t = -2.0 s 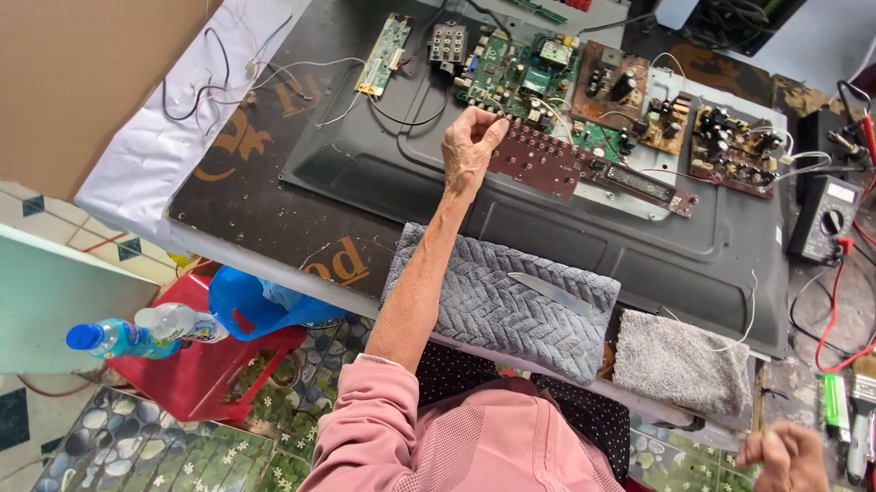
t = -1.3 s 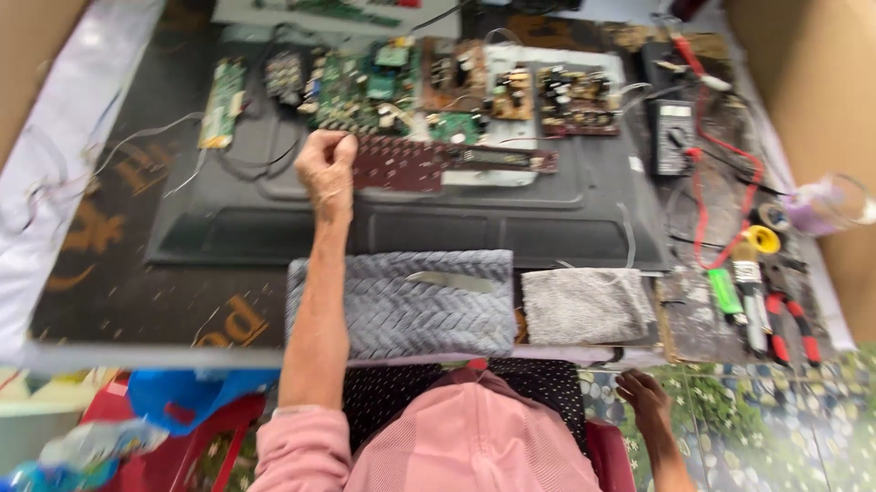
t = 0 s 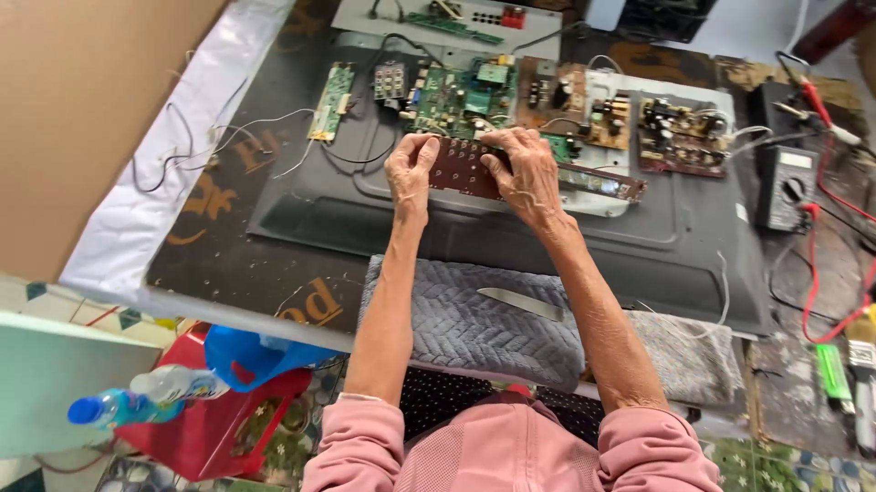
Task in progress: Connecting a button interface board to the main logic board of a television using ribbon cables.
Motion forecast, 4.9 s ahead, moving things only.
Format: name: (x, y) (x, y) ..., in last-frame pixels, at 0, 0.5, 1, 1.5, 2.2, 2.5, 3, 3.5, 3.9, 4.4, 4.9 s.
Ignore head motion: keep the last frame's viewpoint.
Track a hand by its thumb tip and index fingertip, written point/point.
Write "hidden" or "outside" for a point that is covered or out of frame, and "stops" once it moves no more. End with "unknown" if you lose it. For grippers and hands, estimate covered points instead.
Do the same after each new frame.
maroon button board with display strip: (509, 172) (498, 171) (503, 170) (529, 172) (524, 170) (524, 172) (523, 173) (521, 174) (519, 169) (519, 176) (526, 181)
small silver knife: (524, 303) (524, 303) (524, 303) (519, 304) (821, 380) (816, 381) stops
thin white wire: (720, 321) (720, 321) (720, 321) (720, 321) (720, 321) (720, 321) (730, 316) (561, 241) (515, 215) (544, 224) (628, 259)
right hand: (483, 157)/(481, 138) (474, 158)/(476, 142) (478, 159)/(481, 141) (536, 313)/(544, 301) (834, 396)/(838, 391) (822, 352)/(824, 351) (725, 257)/(730, 257) (534, 159)/(530, 154) (462, 144)/(464, 142) (506, 147)/(507, 148) (580, 192)/(581, 188)

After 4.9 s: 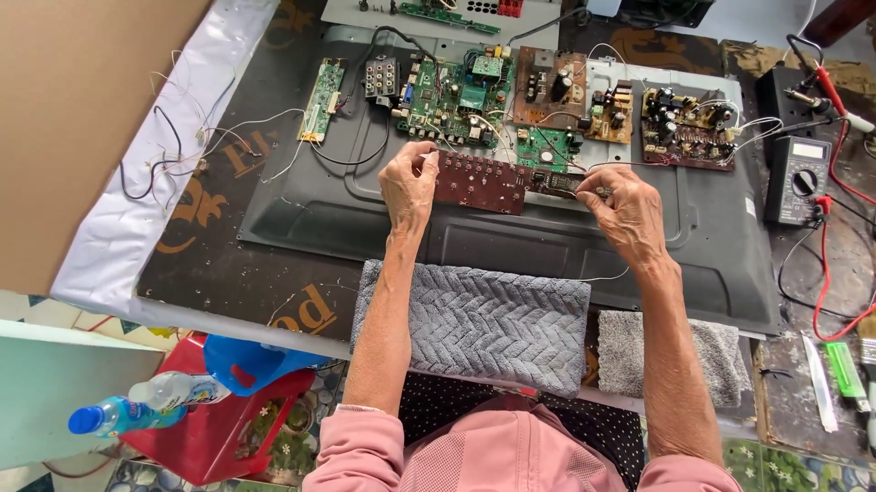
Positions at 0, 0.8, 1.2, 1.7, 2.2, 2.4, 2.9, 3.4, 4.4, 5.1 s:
thin white wire: (630, 262) (610, 268) (604, 273) (601, 273) (599, 276) (601, 276) (598, 276) (608, 275) (630, 275) (633, 275)
left hand: (435, 155)/(434, 146) (417, 152)/(423, 138) (416, 164)/(422, 156) (429, 161)/(423, 154) (446, 167)/(435, 166) (447, 169)/(436, 165) (450, 174)/(439, 166) (482, 224)/(473, 170) (486, 199)/(475, 178) (489, 193)/(477, 179)
right hand: (580, 194)/(581, 190) (568, 198)/(569, 199) (561, 201)/(563, 201) (562, 199)/(566, 200) (561, 207)/(565, 207) (563, 208)/(565, 208) (562, 197)/(566, 201) (586, 191)/(590, 193) (627, 184)/(635, 187) (625, 184)/(632, 187)

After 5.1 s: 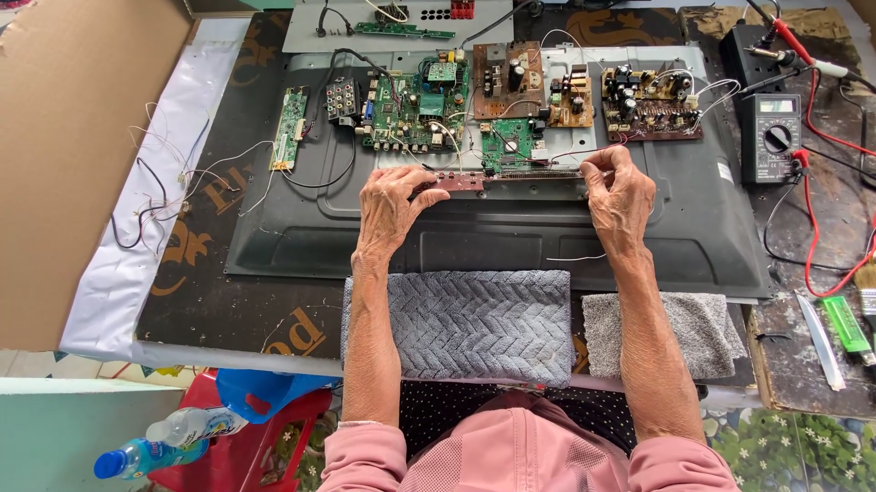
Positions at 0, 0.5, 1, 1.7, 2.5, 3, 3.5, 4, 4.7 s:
thin white wire: (604, 253) (603, 252) (604, 254) (601, 254) (599, 254) (601, 255) (596, 257) (535, 259) (460, 183)
left hand: (447, 192)/(435, 181) (449, 192)/(435, 183) (450, 215)/(431, 192) (449, 215)/(430, 188) (367, 171)/(375, 165) (370, 172)/(376, 166) (428, 172)/(428, 171) (451, 185)/(450, 171) (463, 182)/(461, 174)
right hand: (582, 165)/(590, 167) (580, 165)/(587, 166) (574, 173)/(581, 174) (571, 174)/(577, 174) (566, 175)/(572, 174) (563, 178)/(570, 176) (536, 194)/(540, 191) (459, 182)/(465, 184) (461, 184)/(464, 191)

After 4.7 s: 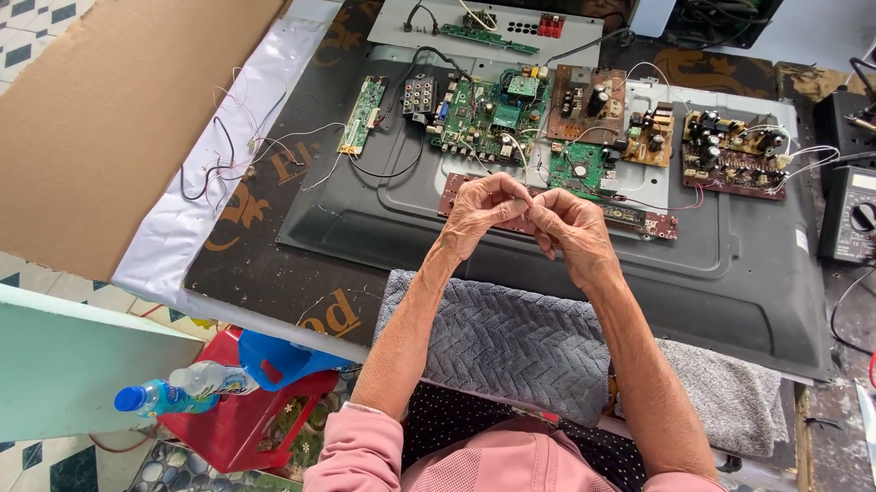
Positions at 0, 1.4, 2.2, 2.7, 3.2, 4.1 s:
thin white wire: (531, 205) (472, 266) (462, 266) (463, 270) (460, 269) (491, 187)
left hand: (537, 205)/(535, 196) (532, 206)/(533, 199) (529, 198)/(528, 202) (526, 204)/(525, 203) (524, 198)/(527, 195) (441, 179)/(438, 182)
right hand: (532, 206)/(533, 213) (541, 205)/(542, 202) (542, 203)/(544, 206) (544, 197)/(541, 201) (539, 198)/(540, 199) (546, 197)/(545, 195)

